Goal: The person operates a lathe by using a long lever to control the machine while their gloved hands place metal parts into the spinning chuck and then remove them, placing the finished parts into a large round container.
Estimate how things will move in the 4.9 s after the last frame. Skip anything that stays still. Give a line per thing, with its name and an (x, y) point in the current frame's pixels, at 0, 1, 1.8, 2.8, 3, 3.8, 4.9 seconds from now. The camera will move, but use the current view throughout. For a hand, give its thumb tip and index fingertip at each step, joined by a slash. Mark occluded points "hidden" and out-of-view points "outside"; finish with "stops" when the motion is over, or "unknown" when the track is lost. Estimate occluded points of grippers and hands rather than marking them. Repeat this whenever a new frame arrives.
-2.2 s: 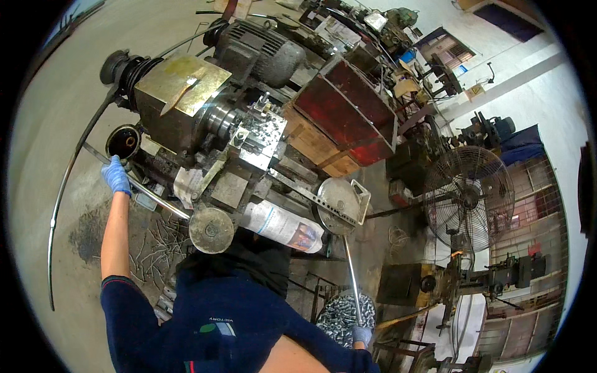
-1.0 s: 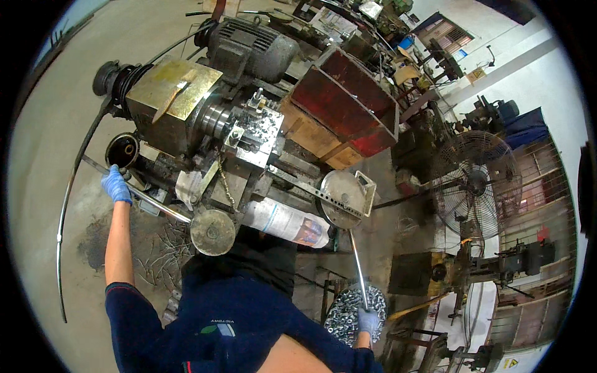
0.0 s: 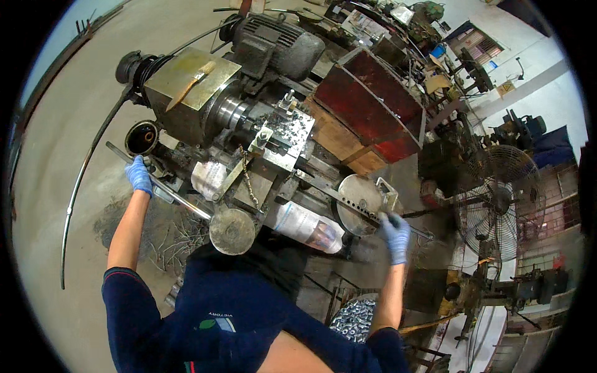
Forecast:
long curved steel clamping lever: (82, 168) (82, 168) (82, 168) (112, 153) (111, 147) hidden (101, 173)
left hand: (140, 153)/(143, 157) (151, 182)/(145, 181) (166, 189)/(164, 187) (115, 170)/(109, 177) (115, 160)/(110, 163) (110, 150)/(107, 158) (222, 159)/(228, 157)
right hand: (381, 216)/(384, 213) (229, 242)/(233, 216) (305, 202)/(314, 191) (236, 129)/(250, 123) (249, 119)/(271, 123) (346, 261)/(347, 263) (336, 260)/(341, 249)

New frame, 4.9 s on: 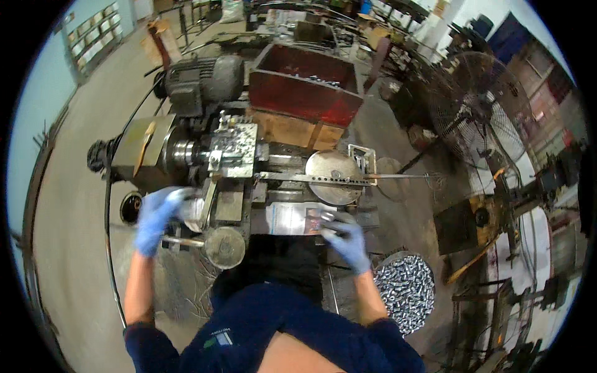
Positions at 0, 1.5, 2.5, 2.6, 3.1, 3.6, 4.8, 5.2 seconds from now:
long curved steel clamping lever: (108, 247) (108, 247) (92, 254) (90, 250) (96, 259) stops
steel feed lever with perforated link and disc: (399, 176) (399, 176) (399, 176) (399, 176) (399, 176) (399, 178) (409, 212) (405, 221)
wooden-handled brush: (145, 146) (145, 146) (145, 146) (145, 146) (145, 146) (145, 146) (196, 183) (150, 149)
small metal elbow fitting: (327, 217) (211, 152) (214, 148) (209, 149) (211, 152) (211, 152) hidden hidden
left hand: (179, 194)/(187, 191) (103, 265)/(97, 263) (90, 265)/(90, 266) (91, 263)/(90, 262) (175, 244)/(172, 247) (136, 240)/(134, 239) (194, 186)/(193, 180) (149, 164)/(145, 153)
right hand: (323, 235)/(324, 223) (198, 172)/(213, 155) (189, 170)/(205, 156) (188, 170)/(202, 157) (323, 166)/(332, 165) (393, 190)/(401, 173) (395, 208)/(406, 205) (392, 216)/(402, 216)

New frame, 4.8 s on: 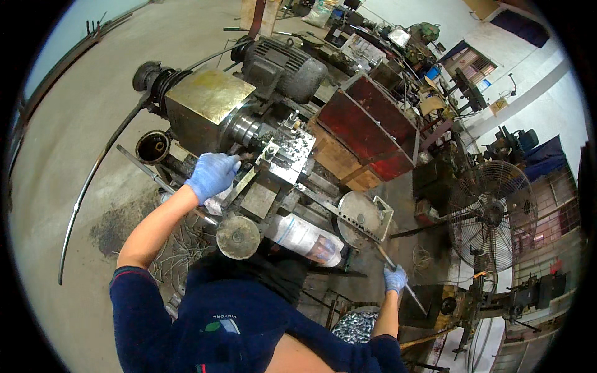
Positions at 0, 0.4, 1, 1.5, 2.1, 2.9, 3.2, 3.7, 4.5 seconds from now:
steel feed lever with perforated link and disc: (397, 275) (391, 281) (378, 291) (377, 295) (375, 294) (373, 295) (372, 297) (366, 296) (365, 297)
wooden-handled brush: (240, 162) (214, 105) stops
shiny lathe tool carriage: (288, 153) (287, 152) (287, 152) (288, 152) (290, 151) (291, 150) (295, 150) (300, 151) (305, 152)
left hand: (238, 165)/(238, 158) (208, 119)/(207, 105) (145, 158)/(147, 173) (148, 160)/(147, 167) (148, 160)/(148, 169) (146, 161)/(146, 169) (146, 158)/(148, 166) stops
right hand: (387, 267)/(396, 268) (382, 272)/(389, 276) (380, 331)/(387, 338) (377, 336)/(384, 340) (377, 335)/(383, 341) (374, 335)/(382, 342) (372, 341)/(377, 348) (368, 342)/(372, 348) (365, 344)/(369, 350)

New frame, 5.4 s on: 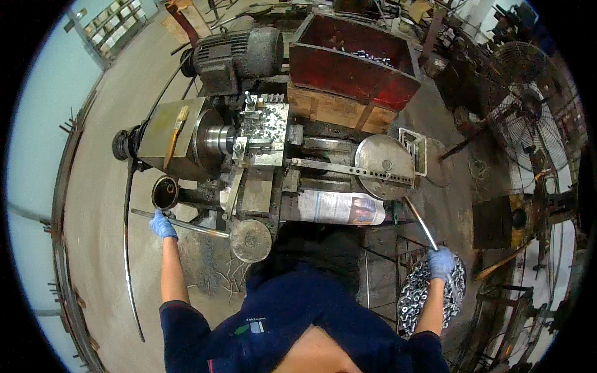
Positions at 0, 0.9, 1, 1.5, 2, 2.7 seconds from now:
long curved steel clamping lever: (126, 242) (126, 242) (126, 242) (126, 242) (133, 235) (136, 218)
steel feed lever with perforated link and disc: (427, 233) (449, 179) stops
small metal elbow fitting: hidden (250, 136) (250, 136) (250, 136) (239, 135) (323, 79)
left hand: (158, 208)/(163, 211) (205, 214)/(202, 214) (211, 213)/(205, 217) (198, 228)/(194, 225) (139, 232)/(138, 243) (147, 220)/(145, 225)
right hand: (431, 250)/(437, 250) (405, 231)/(416, 230) (403, 234)/(414, 233) (329, 158)/(337, 145) (220, 160)/(233, 142) (297, 82)/(323, 89)

